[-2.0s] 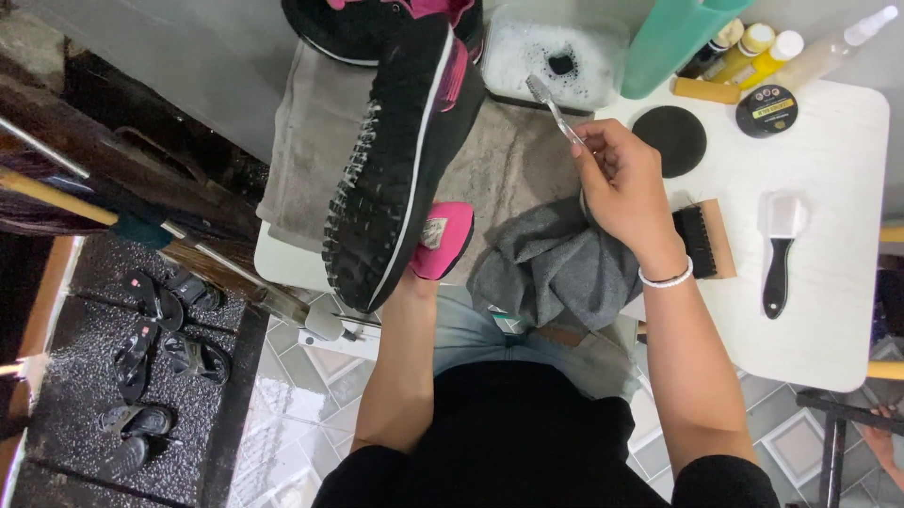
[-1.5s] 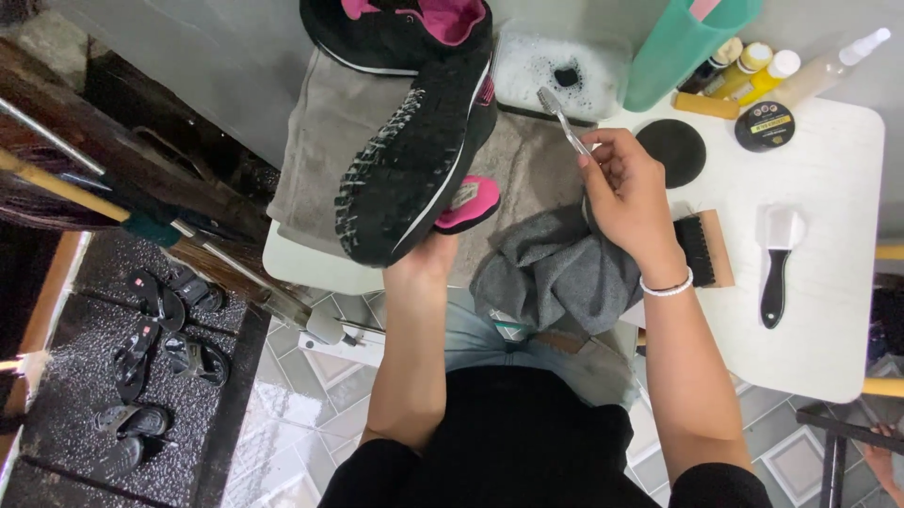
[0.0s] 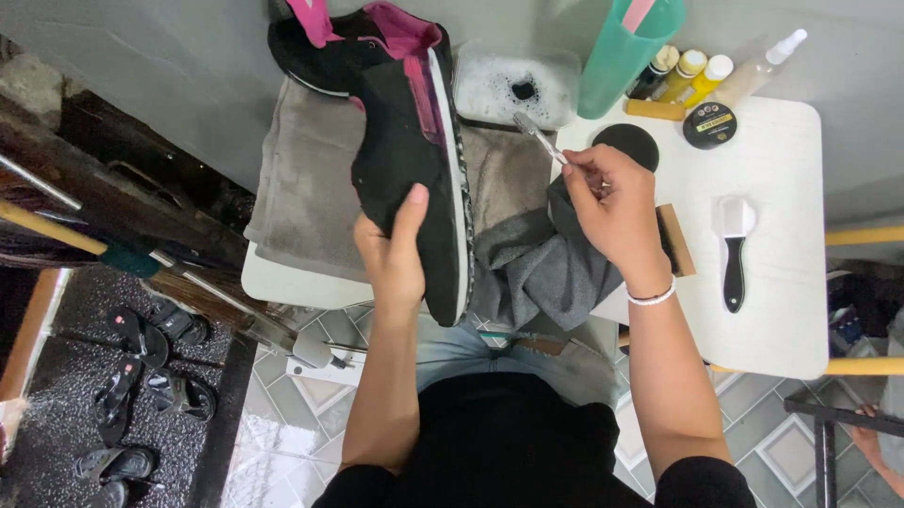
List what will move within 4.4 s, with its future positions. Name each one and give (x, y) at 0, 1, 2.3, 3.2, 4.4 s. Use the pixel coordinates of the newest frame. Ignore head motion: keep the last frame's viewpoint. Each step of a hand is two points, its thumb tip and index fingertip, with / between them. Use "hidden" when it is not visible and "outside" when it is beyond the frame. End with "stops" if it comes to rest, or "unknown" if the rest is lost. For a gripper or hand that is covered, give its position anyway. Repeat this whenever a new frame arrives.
black and pink sneaker: (412, 169) (434, 189) (447, 203) stops
clear-handled toothbrush: (548, 144) hidden (528, 228) (510, 237) (512, 227)
left hand: (417, 183)/(406, 177) (438, 197)/(444, 230) (453, 182)/(431, 227) (437, 183)/(425, 226) (435, 181)/(418, 228)
right hand: (570, 164)/(563, 159) (569, 111)/(570, 106) (550, 239)/(548, 242) (531, 233)/(534, 243) (530, 226)/(532, 239)

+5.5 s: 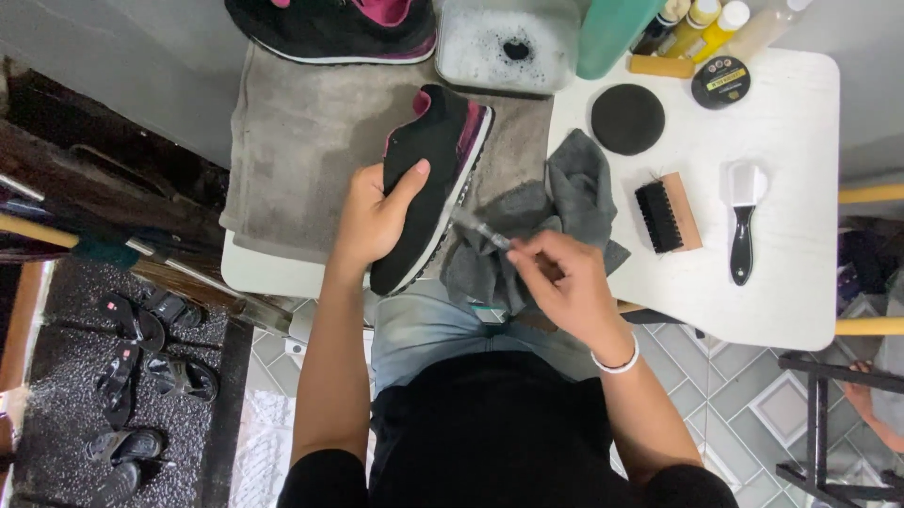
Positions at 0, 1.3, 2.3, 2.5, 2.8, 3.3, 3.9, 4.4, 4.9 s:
black and pink sneaker: (431, 183) (429, 180) (430, 182) (430, 180) (428, 180) (430, 181) (430, 181) (451, 190) (453, 210)
clear-handled toothbrush: (490, 236) (466, 279) (457, 288) (448, 296) (461, 282) (471, 280) (439, 302) (455, 302) (490, 283)
left hand: (417, 157)/(402, 209) (419, 155)/(401, 208) (417, 152)/(406, 206) (416, 154)/(404, 205) (416, 153)/(404, 206) (417, 154)/(403, 207) (419, 152)/(403, 208) (442, 166)/(411, 223) (440, 192)/(406, 242)
right hand: (512, 253)/(513, 268) (484, 288)/(488, 303) (471, 302)/(473, 318) (467, 307)/(472, 323) (468, 303)/(474, 316) (473, 300)/(475, 311) (459, 309)/(464, 322) (480, 310)/(486, 325) (515, 286)/(521, 305)

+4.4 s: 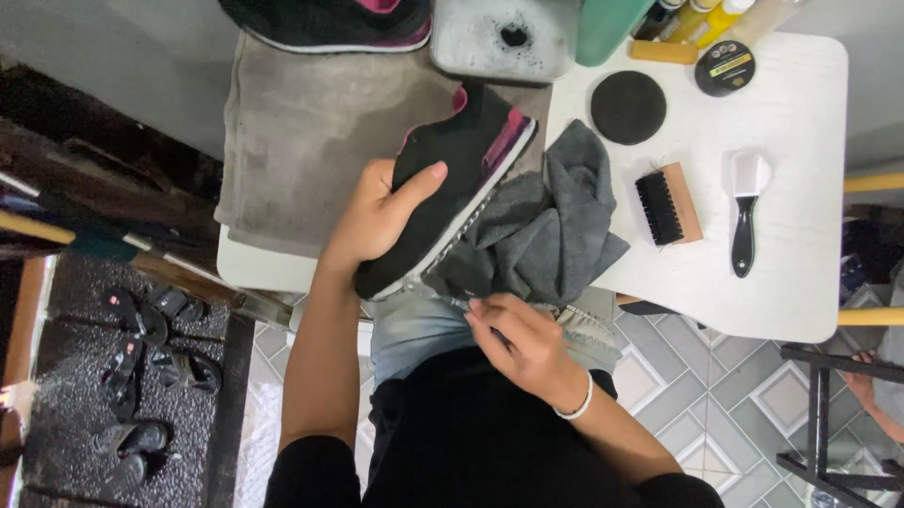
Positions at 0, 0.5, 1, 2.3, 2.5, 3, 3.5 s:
black and pink sneaker: (445, 186) (448, 207) (442, 211) (435, 204) stops
clear-handled toothbrush: (451, 299) (485, 280) (510, 237) (506, 219) (508, 217) (509, 210) (513, 196)
left hand: (435, 162)/(405, 220) (434, 188)/(400, 239) (433, 193)/(405, 242) (427, 175)/(399, 223) (428, 177)/(401, 223) (428, 178)/(401, 223) (431, 177)/(391, 210)
right hand: (476, 308)/(482, 322) (511, 283)/(517, 302) (532, 246)/(538, 266) (536, 221)/(543, 242) (537, 216)/(544, 236) (530, 222)/(539, 239) (525, 226)/(530, 243)

